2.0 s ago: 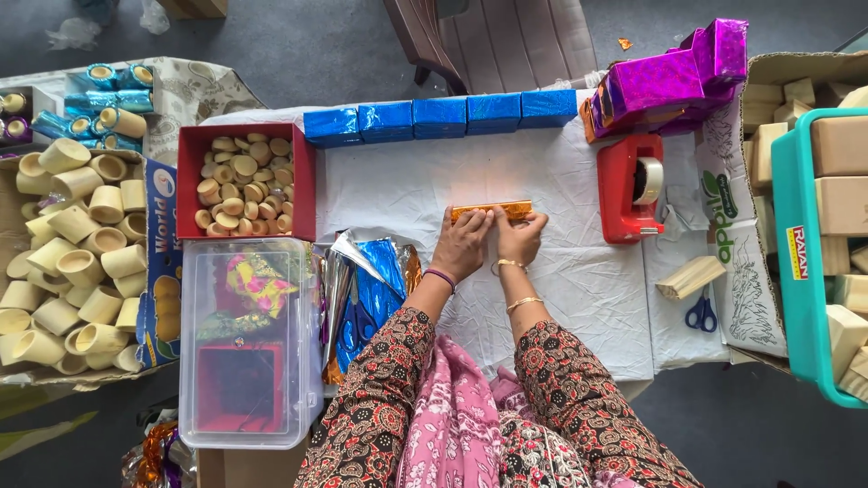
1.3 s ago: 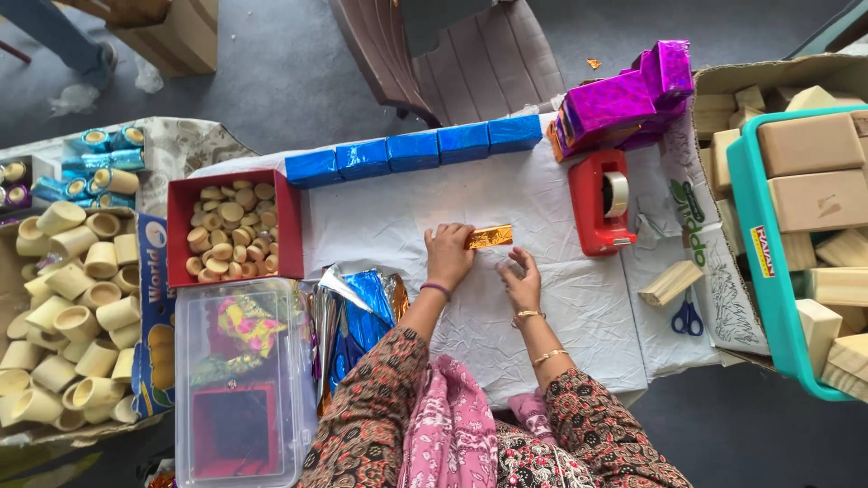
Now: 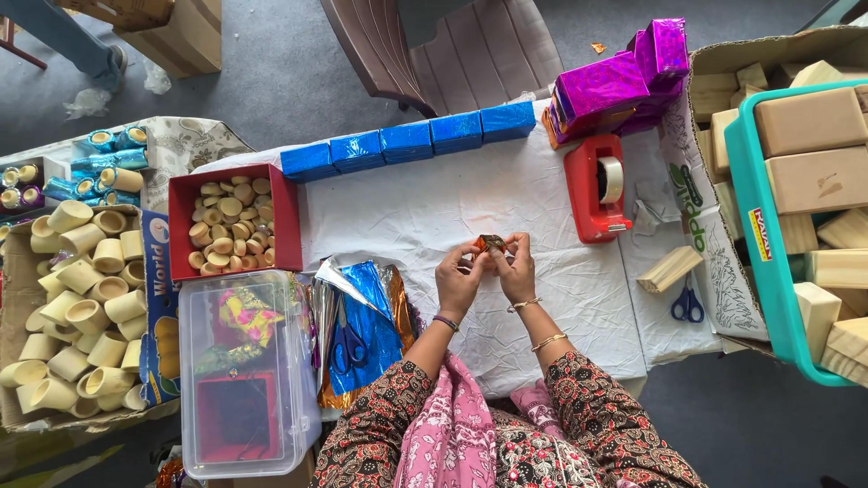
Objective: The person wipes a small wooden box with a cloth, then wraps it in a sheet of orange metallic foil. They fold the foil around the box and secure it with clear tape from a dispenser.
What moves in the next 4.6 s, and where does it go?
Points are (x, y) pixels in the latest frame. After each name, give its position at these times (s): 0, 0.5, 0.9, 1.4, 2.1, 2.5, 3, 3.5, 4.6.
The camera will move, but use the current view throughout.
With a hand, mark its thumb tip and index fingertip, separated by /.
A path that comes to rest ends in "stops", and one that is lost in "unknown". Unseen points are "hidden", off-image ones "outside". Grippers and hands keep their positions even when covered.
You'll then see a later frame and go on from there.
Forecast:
left hand: (484, 255)/(479, 249) (478, 250)/(472, 252) (480, 255)/(480, 251) (485, 271)/(466, 233) (481, 255)/(474, 256) (481, 258)/(472, 249) (482, 255)/(478, 252) (492, 263)/(489, 255) (485, 277)/(499, 252)
right hand: (493, 245)/(506, 241) (485, 254)/(499, 244) (495, 253)/(491, 247) (492, 268)/(510, 226) (490, 261)/(503, 242) (490, 252)/(503, 246) (490, 250)/(504, 245) (496, 252)/(508, 241) (506, 248)/(513, 247)

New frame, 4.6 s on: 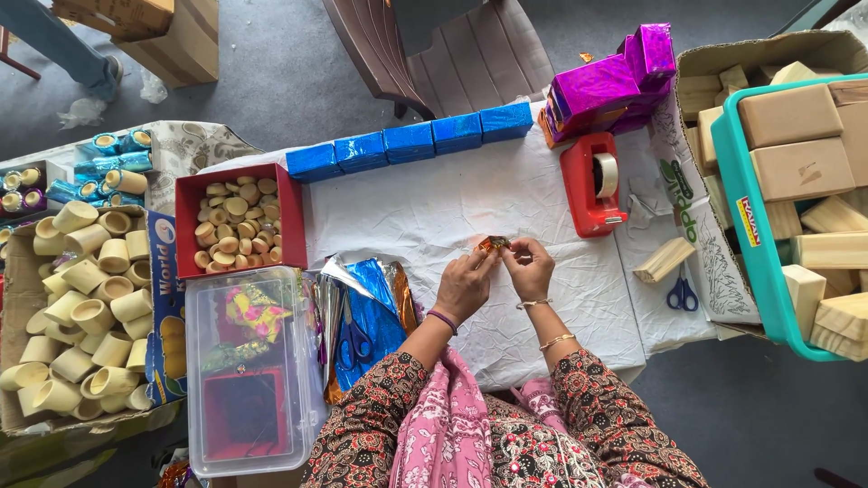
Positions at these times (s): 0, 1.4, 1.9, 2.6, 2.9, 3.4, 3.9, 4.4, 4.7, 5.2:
piece of clear tape: hidden hidden hidden hidden hidden hidden hidden (615, 204) (613, 222) (611, 221)
left hand: (484, 275)/(496, 250) (488, 268)/(492, 254) (490, 265)/(491, 257) (484, 254)/(483, 251) (477, 269)/(483, 255) stops
right hand: (503, 247)/(510, 246) (499, 246)/(507, 243) (498, 255)/(502, 231) (499, 256)/(501, 248) (501, 259)/(499, 252) (502, 262)/(501, 257) (616, 211)/(620, 208) (619, 219)/(623, 215) (614, 226)/(642, 220) (613, 223)/(623, 222)

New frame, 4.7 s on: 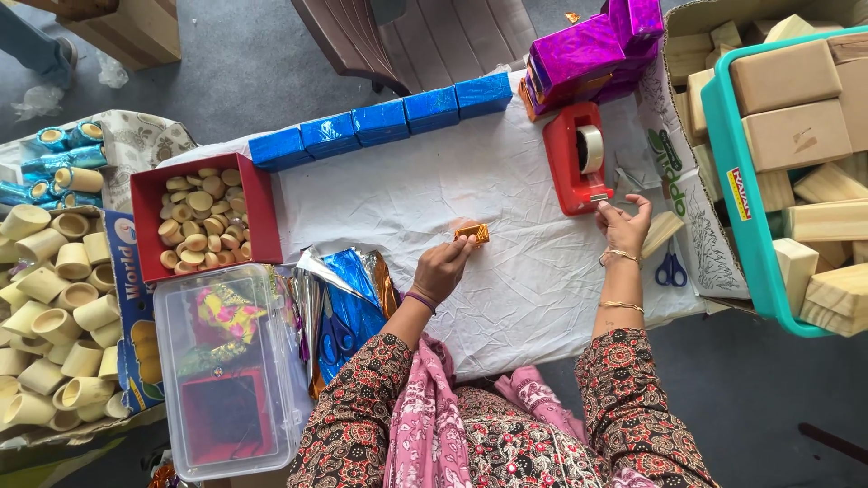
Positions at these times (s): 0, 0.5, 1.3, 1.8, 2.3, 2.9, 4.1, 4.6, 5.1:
small wooden box wrapped in orange foil: (472, 235) (471, 232) (470, 236) (471, 239) (471, 237) (473, 239) (471, 244) (474, 252) (477, 260)
piece of clear tape: (599, 199) (598, 197) (559, 242) (481, 244) (477, 244) hidden hidden hidden hidden
left hand: (463, 255)/(473, 236) (464, 252)/(474, 235) (465, 256)/(473, 236) (464, 266)/(469, 246) (462, 269)/(465, 253) (461, 270)/(464, 255) (463, 262)/(461, 230) (476, 270)/(466, 242) (466, 257)/(474, 239)
right hand: (600, 203)/(629, 196) (600, 199)/(610, 197) (549, 235)/(554, 232) (484, 244)/(514, 222) (479, 241)/(505, 233) (484, 247)/(501, 249) (470, 258)/(467, 233) (469, 270)/(473, 239) (471, 266)/(471, 244)

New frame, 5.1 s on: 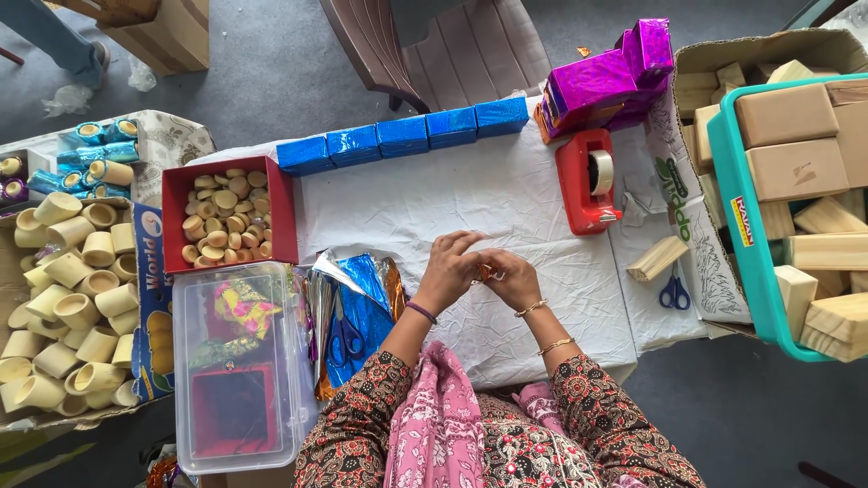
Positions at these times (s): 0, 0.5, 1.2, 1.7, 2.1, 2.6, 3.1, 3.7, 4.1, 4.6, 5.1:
small wooden box wrapped in orange foil: (484, 270) (475, 262) (482, 263) (486, 271) (486, 259) (488, 255) stops
left hand: (474, 266)/(484, 248) (478, 277)/(474, 264) (467, 274)/(466, 265) (486, 257)/(493, 251) (469, 277)/(459, 234) (484, 262)/(479, 248) (481, 252)/(480, 243) (477, 260)/(465, 253) (477, 259)/(473, 257) stops
right hand: (479, 276)/(479, 254) (479, 273)/(485, 246) (482, 275)/(481, 250) (487, 275)/(485, 251) (480, 268)/(483, 245) (483, 267)/(486, 247) (487, 256)/(488, 241) (492, 246)/(489, 237) stops

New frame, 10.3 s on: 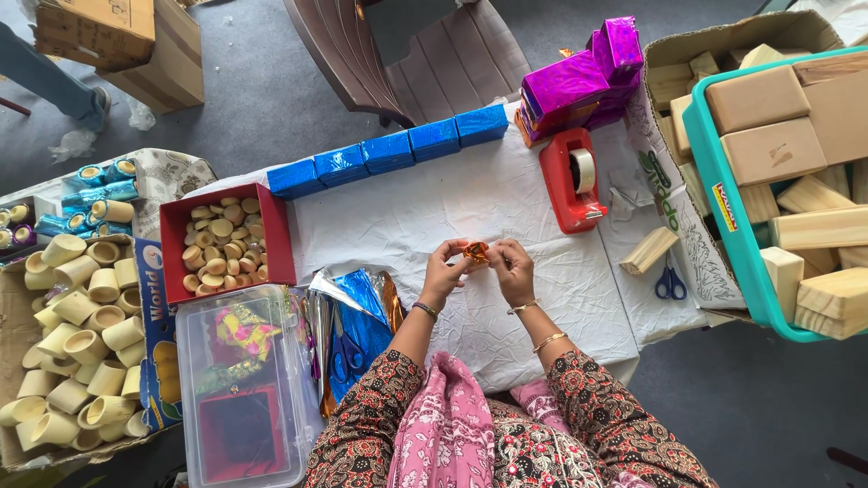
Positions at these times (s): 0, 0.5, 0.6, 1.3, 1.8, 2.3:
left hand: (471, 257)/(467, 243) (476, 259)/(473, 243) (474, 259)/(473, 243) (463, 239)/(465, 218) (473, 257)/(458, 233) (460, 253)/(454, 236)

